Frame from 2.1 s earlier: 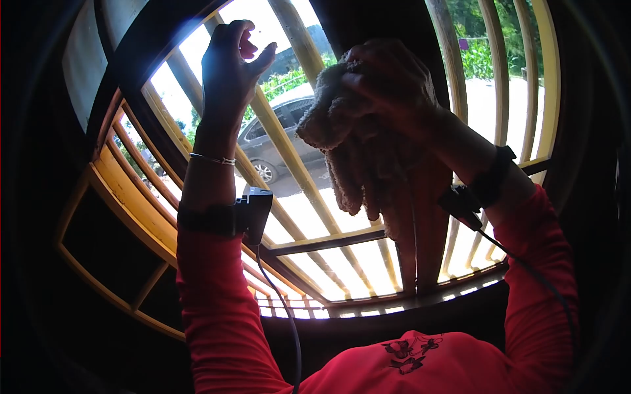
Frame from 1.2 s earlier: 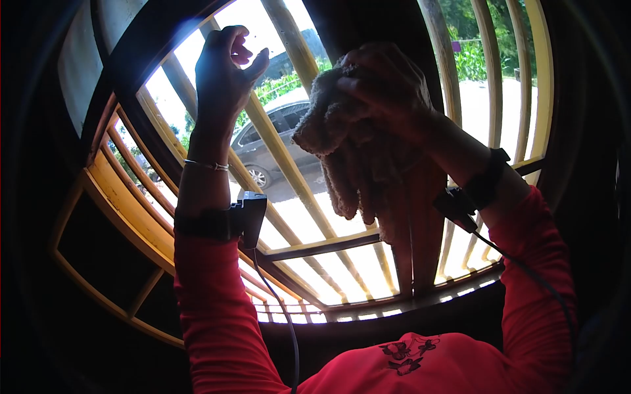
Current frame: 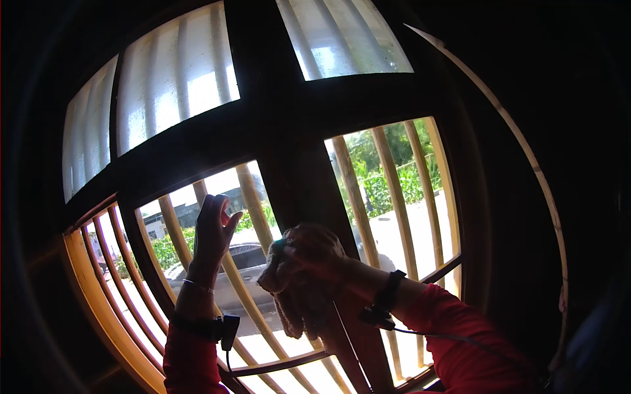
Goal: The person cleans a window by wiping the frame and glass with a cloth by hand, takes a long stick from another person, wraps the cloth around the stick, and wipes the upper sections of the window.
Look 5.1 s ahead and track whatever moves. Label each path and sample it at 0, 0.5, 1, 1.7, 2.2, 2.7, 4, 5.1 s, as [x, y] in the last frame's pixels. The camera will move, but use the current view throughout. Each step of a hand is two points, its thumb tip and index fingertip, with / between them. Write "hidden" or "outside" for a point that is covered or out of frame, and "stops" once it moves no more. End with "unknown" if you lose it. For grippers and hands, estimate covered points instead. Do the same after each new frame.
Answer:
gray terry cloth: [294, 286] [286, 279] [285, 281] [286, 281] [287, 282] [279, 309] [261, 245] [207, 305]
left hand: [240, 216]/[228, 202] [248, 246]/[246, 221] [246, 231]/[238, 207] [248, 230]/[236, 207] [262, 237]/[256, 213] [305, 318]/[288, 297] [270, 236]/[263, 212] [224, 286]/[215, 271]
right hand: [292, 262]/[290, 250] [289, 262]/[290, 247] [289, 264]/[290, 248] [290, 262]/[290, 247] [288, 263]/[291, 247] [270, 305]/[256, 286] [311, 267]/[304, 252] [310, 260]/[298, 253]

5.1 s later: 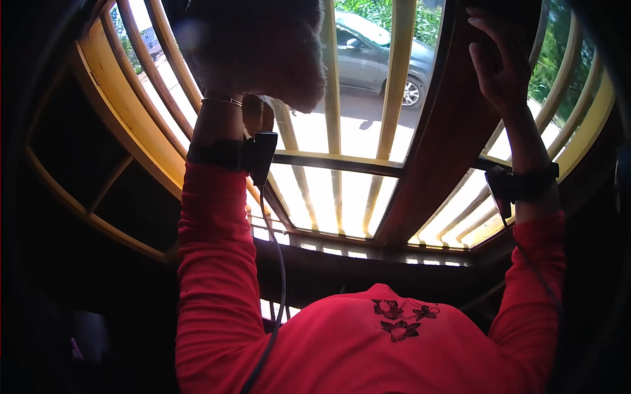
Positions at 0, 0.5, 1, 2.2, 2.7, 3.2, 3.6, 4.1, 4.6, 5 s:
gray terry cloth: [258, 49] [287, 189] [347, 199] [300, 195] [272, 186] [276, 188] [267, 182] [337, 194] [383, 196] [400, 235]
left hand: [302, 22]/outside [301, 179]/[300, 168] [387, 206]/[383, 174] [333, 197]/[333, 178] [288, 174]/[287, 173] [293, 168]/[292, 157] [296, 160]/[289, 153] [361, 201]/[364, 177] [413, 211]/[416, 202] [415, 254]/[428, 252]
right hand: [474, 43]/[471, 20] [473, 43]/[471, 26] [458, 44]/[456, 28] [477, 47]/[474, 29] [475, 46]/[472, 27] [476, 44]/[471, 25] [479, 49]/[475, 29] [477, 56]/[475, 37] [479, 49]/[475, 31] [476, 55]/[471, 34]

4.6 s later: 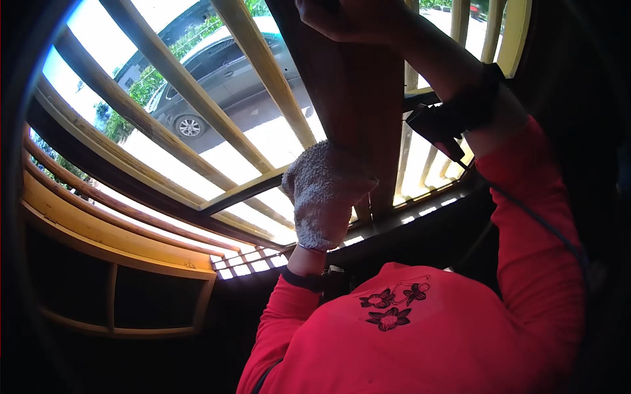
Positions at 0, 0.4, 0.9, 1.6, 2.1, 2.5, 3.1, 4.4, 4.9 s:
gray terry cloth: [325, 192] [352, 229] [362, 204] [401, 166] [406, 151] [415, 151] [459, 155] [563, 73] hidden
long flat bamboo stick: [470, 232] [470, 232] [470, 232] [470, 232] [548, 169] [553, 185] [524, 237] [530, 265] [550, 91]
left hand: [363, 190]/[362, 180] [380, 239]/[391, 231] [383, 224]/[393, 214] [413, 185]/[423, 171] [417, 163]/[426, 146] [428, 158]/[436, 140] [491, 162]/[489, 135] [477, 243]/[495, 213] [512, 211]/[500, 162]
right hand: outside outside [476, 231]/[477, 234] [516, 186]/[523, 183] [519, 173]/[526, 173] [525, 202]/[532, 199] [510, 249]/[519, 228] [544, 223]/[547, 186] unknown

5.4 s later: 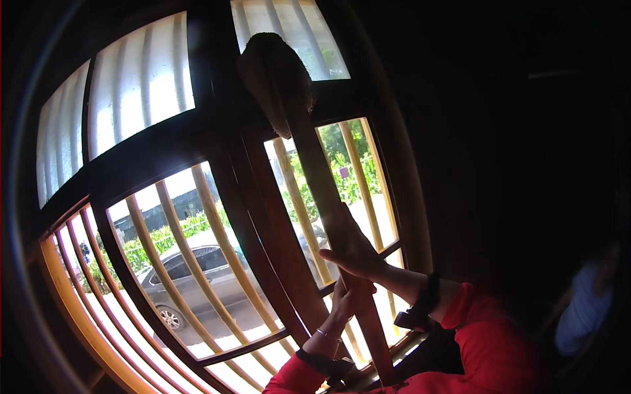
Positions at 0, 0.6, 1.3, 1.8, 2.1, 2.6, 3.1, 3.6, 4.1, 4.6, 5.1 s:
gray terry cloth: [276, 79] [261, 26] [264, 47] [255, 34] [262, 46] [279, 27] [274, 23] [317, 33] [301, 22] [317, 61] [325, 20]
long flat bamboo stick: [341, 236] [329, 226] [315, 236] [309, 222] [312, 231] [300, 215] [319, 201] [340, 205] [338, 192] [350, 228] [362, 186]
left hand: [362, 282]/[365, 273] [365, 318]/[362, 301] [361, 350]/[363, 344] [356, 338]/[360, 336] [353, 348]/[357, 346] [332, 326]/[337, 326] [355, 306]/[358, 309] [360, 321]/[362, 323] [369, 302]/[371, 304] [374, 345]/[374, 348] [384, 297]/[385, 301]
right hand: [324, 248]/[341, 203] [282, 134]/[287, 124] [278, 193]/[290, 177] [271, 175]/[283, 141] [276, 185]/[285, 158] [267, 144]/[274, 127] [282, 130]/[285, 118] [314, 153]/[322, 137] [304, 127]/[307, 114] [329, 199]/[337, 180] [335, 122]/[339, 109]

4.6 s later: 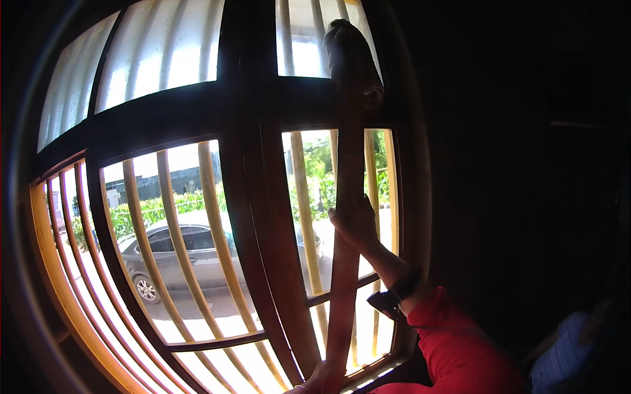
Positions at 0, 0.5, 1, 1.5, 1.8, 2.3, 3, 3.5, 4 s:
gray terry cloth: [353, 61] [373, 21] [377, 28] [344, 38] [306, 71] [299, 14] outside outside [363, 7]
long flat bamboo stick: [347, 241] [370, 204] [376, 207] [338, 225] [311, 249] [307, 213] [308, 196] [315, 198] [355, 204]
left hand: [344, 360]/[343, 363] [365, 317]/[365, 321] [371, 324]/[372, 326] [347, 345]/[348, 347] [336, 366]/[337, 369] [331, 335]/[331, 332] [330, 311]/[335, 314] [327, 310]/[331, 313] [349, 303]/[353, 309]
right hand: [333, 208]/[346, 190] [358, 130]/[365, 117] [360, 140]/[366, 129] [323, 190]/[330, 176] [292, 262]/[301, 232] [275, 156]/[282, 128] [275, 105]/[283, 94] [293, 103]/[300, 95] [342, 98]/[356, 85]

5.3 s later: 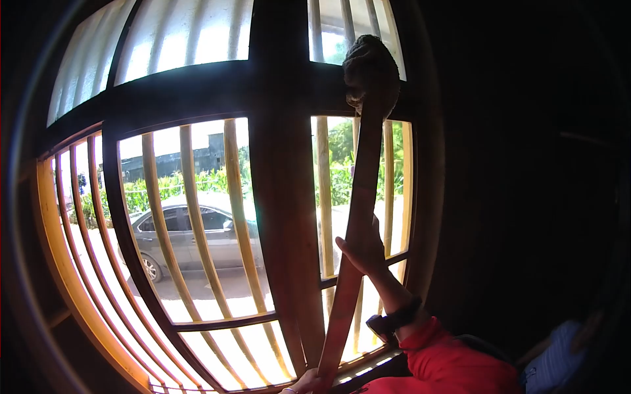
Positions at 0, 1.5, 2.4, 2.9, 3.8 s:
gray terry cloth: [372, 76] [397, 59] [409, 69] [368, 60] [335, 61]
long flat bamboo stick: [357, 241] [376, 228] [380, 227] [356, 220] [339, 235]
left hand: [332, 370]/[332, 371] [343, 356]/[343, 354] [354, 355]/[354, 352] [352, 351]/[353, 347] [344, 365]/[347, 363]
right hand: [340, 236]/[362, 208] [371, 170]/[392, 151] [373, 179]/[391, 156] [342, 172]/[358, 143] [315, 201]/[336, 166]

